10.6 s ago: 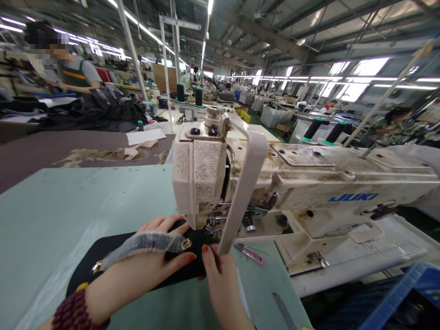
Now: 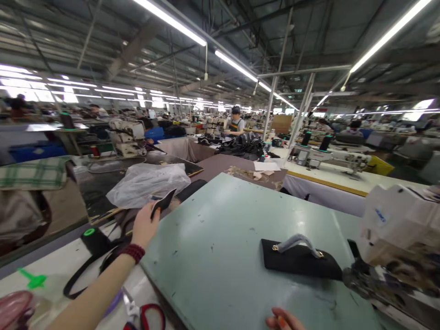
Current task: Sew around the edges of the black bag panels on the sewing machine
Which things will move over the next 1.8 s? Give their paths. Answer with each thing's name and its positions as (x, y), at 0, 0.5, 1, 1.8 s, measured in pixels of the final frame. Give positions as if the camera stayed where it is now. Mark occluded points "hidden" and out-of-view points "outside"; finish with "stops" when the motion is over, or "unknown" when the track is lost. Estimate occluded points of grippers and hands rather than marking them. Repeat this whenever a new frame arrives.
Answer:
black bag panel with wrapped handle: (164, 203) (273, 314) (289, 256) (317, 260)

